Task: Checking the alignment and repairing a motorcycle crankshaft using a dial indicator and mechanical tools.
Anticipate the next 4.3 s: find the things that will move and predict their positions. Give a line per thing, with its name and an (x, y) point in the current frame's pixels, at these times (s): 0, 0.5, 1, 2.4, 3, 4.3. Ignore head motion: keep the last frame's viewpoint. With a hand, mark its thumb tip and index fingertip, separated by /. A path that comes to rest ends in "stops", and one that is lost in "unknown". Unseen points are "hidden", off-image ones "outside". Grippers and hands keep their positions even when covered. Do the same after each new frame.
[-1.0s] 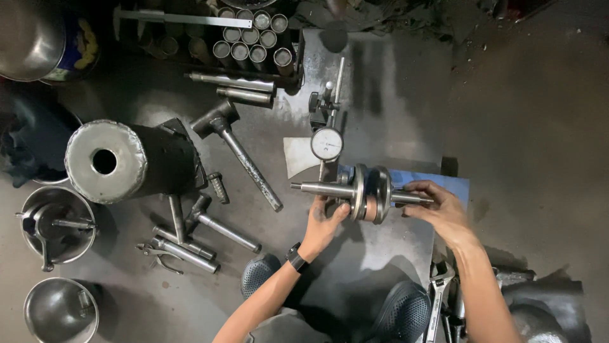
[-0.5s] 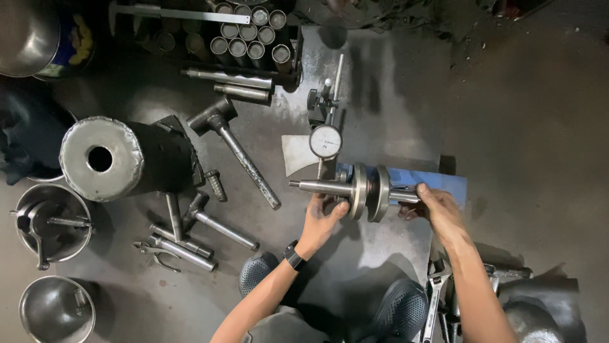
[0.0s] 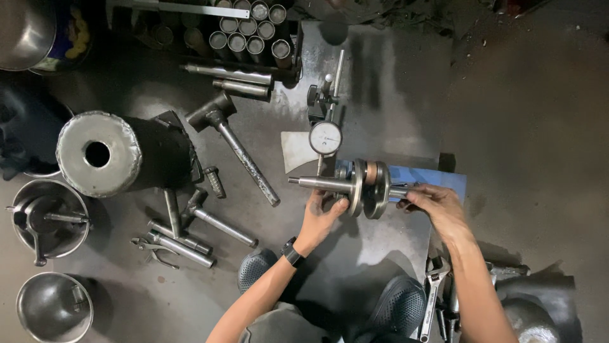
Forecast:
steel motorcycle crankshaft with connecting rod: (368, 190) (368, 190) (369, 190) (370, 190) (369, 189) (455, 248)
left hand: (345, 203)/(334, 180) (345, 204)/(333, 180) (346, 205)/(334, 180) (346, 204)/(334, 180) (345, 205)/(333, 180) (420, 233)/(401, 271)
right hand: (409, 196)/(406, 195) (416, 188)/(406, 184) (418, 184)/(405, 197) (424, 181)/(405, 192) (408, 201)/(407, 191) (517, 306)/(492, 215)

